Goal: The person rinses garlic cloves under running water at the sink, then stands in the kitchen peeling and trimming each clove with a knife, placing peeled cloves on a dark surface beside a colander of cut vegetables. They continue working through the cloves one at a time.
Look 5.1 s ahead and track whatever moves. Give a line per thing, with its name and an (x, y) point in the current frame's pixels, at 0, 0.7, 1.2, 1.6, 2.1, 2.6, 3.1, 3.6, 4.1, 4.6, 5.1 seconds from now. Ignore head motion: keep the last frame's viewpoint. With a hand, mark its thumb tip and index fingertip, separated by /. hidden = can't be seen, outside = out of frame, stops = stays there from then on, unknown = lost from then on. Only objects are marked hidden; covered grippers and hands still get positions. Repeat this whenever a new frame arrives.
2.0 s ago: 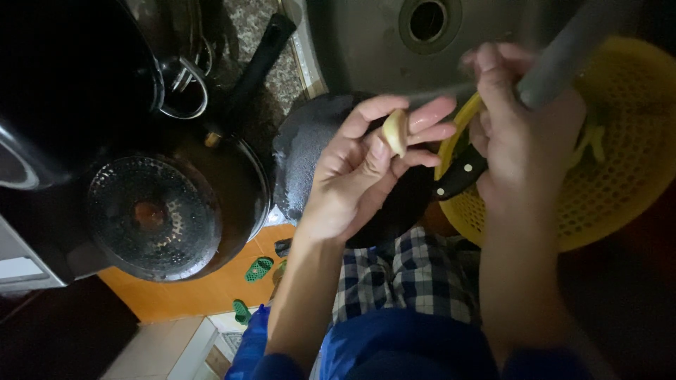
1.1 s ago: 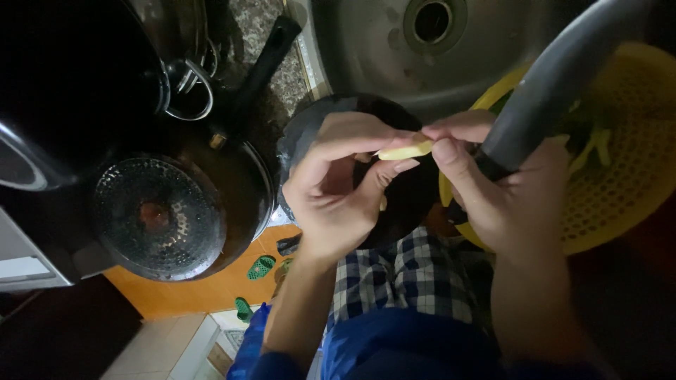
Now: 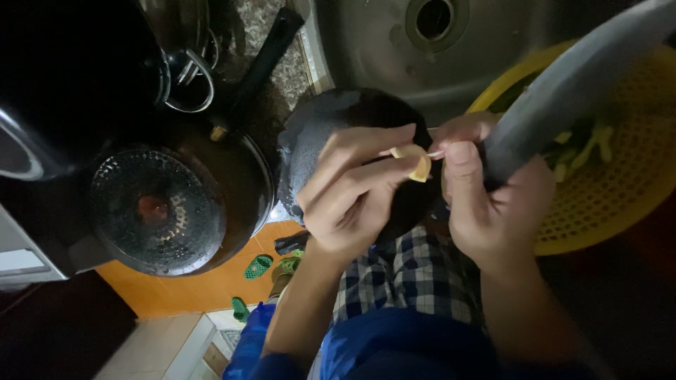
black-handled kitchen knife: (518, 137) (544, 132) (506, 105) (440, 134) (430, 174) (431, 167) (432, 150) (432, 151) (425, 143) (428, 140) (424, 145)
pale yellow garlic clove: (414, 161) (398, 162) (389, 148) (372, 140) (363, 132) (361, 137) (395, 144) (396, 140) (397, 141) (398, 142) (389, 147)
left hand: (418, 167)/(408, 157) (375, 170)/(394, 149) (360, 148)/(388, 130) (344, 151)/(365, 131) (342, 150)/(356, 129) (350, 159)/(350, 138) (386, 155)/(381, 135) (393, 155)/(383, 138) (398, 154)/(385, 139) (396, 156)/(384, 143) (381, 160)/(373, 147)
right hand: (451, 145)/(442, 151) (487, 132)/(470, 146) (465, 119)/(480, 76) (448, 169)/(443, 120) (430, 199)/(431, 170) (428, 196)/(433, 161) (436, 176)/(415, 164) (437, 158)/(409, 178) (424, 153)/(405, 170) (428, 152)/(403, 166) (436, 160)/(397, 182)

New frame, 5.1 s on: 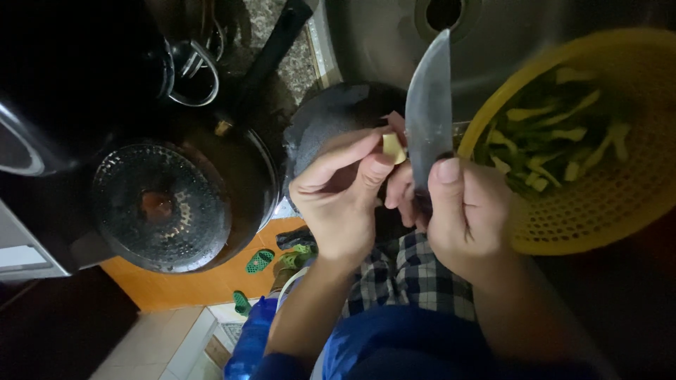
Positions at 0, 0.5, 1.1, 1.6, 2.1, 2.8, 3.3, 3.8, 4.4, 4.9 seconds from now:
black-handled kitchen knife: (430, 148) (425, 150) (409, 147) (392, 140) (434, 173) (394, 181) (442, 151) (580, 114) (592, 120) (488, 147)
pale yellow garlic clove: (393, 148) (390, 154) (378, 153) (367, 158) (349, 172) (338, 170) (367, 155) (425, 140) (460, 167) (400, 179)
left hand: (385, 161)/(376, 147) (382, 167)/(374, 154) (373, 166)/(362, 150) (363, 174)/(352, 158) (344, 179)/(334, 166) (349, 177)/(332, 173) (359, 168)/(353, 150) (400, 144)/(413, 122) (433, 160)/(458, 142) (376, 173)/(401, 159)
right hand: (443, 163)/(401, 184) (432, 162)/(403, 182) (413, 155)/(385, 175) (393, 154)/(379, 184) (381, 161)/(385, 155) (359, 168)/(357, 159) (390, 158)/(390, 148) (523, 101)/(509, 109) (533, 99)/(534, 84) (452, 147)/(446, 119)

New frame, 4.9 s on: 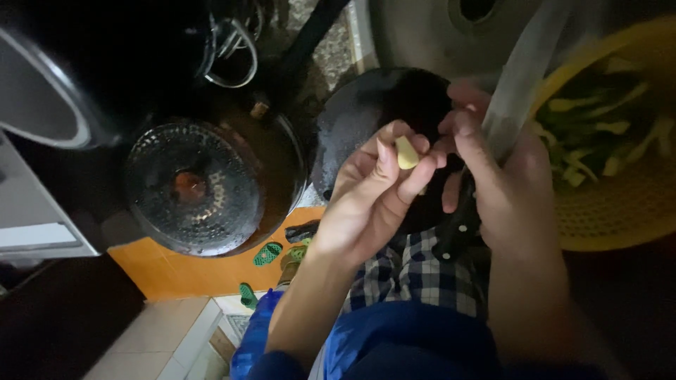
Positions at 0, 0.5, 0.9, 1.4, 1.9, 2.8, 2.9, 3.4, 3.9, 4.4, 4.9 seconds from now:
black-handled kitchen knife: (502, 127) (433, 176) (374, 220) (331, 240) (364, 225) (393, 201) (396, 200) (483, 155) outside outside outside
pale yellow garlic clove: (406, 152) (327, 193) (302, 230) (302, 236) (319, 242) (343, 214) (346, 200) (372, 174) stops
left hand: (383, 147)/(410, 136) (334, 185)/(342, 172) (310, 211)/(327, 217) (312, 221)/(333, 221) (322, 221)/(345, 224) (342, 203)/(346, 197) (343, 191)/(342, 185) (338, 159)/(334, 150) (409, 60)/(409, 44) (539, 6)/outside outside
right hand: (463, 123)/(460, 98) (430, 161)/(429, 139) (364, 253)/(361, 217) (334, 256)/(337, 223) (363, 247)/(356, 227) (364, 206)/(358, 214) (373, 204)/(361, 212) (448, 170)/(463, 158) outside outside outside

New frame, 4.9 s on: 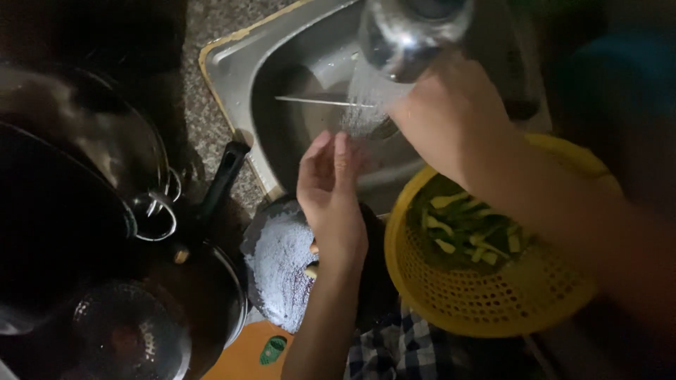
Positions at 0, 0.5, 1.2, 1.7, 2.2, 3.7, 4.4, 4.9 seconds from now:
black-handled kitchen knife: (364, 106) (347, 100) (367, 59) (356, 29) hidden (369, 113) (326, 252) (361, 291)
orange-brown unpeeled garlic clove: (315, 247) (315, 247) (315, 247) (315, 247) (315, 247) (315, 247) (315, 247) (267, 360)
left hand: (341, 147)/(334, 133) (353, 119)/(364, 119) (375, 85)/(366, 70) (365, 93)/(354, 77) (388, 79)/(366, 77) (322, 113)/(329, 118) (303, 276)/(293, 259) (315, 298)/(310, 282)
right hand: (406, 100)/(407, 102) (386, 129)/(379, 100) (349, 172)/(352, 108) (345, 179)/(341, 115) (336, 97)/(341, 86) outside (338, 289)/(356, 264) (368, 328)/(361, 300)

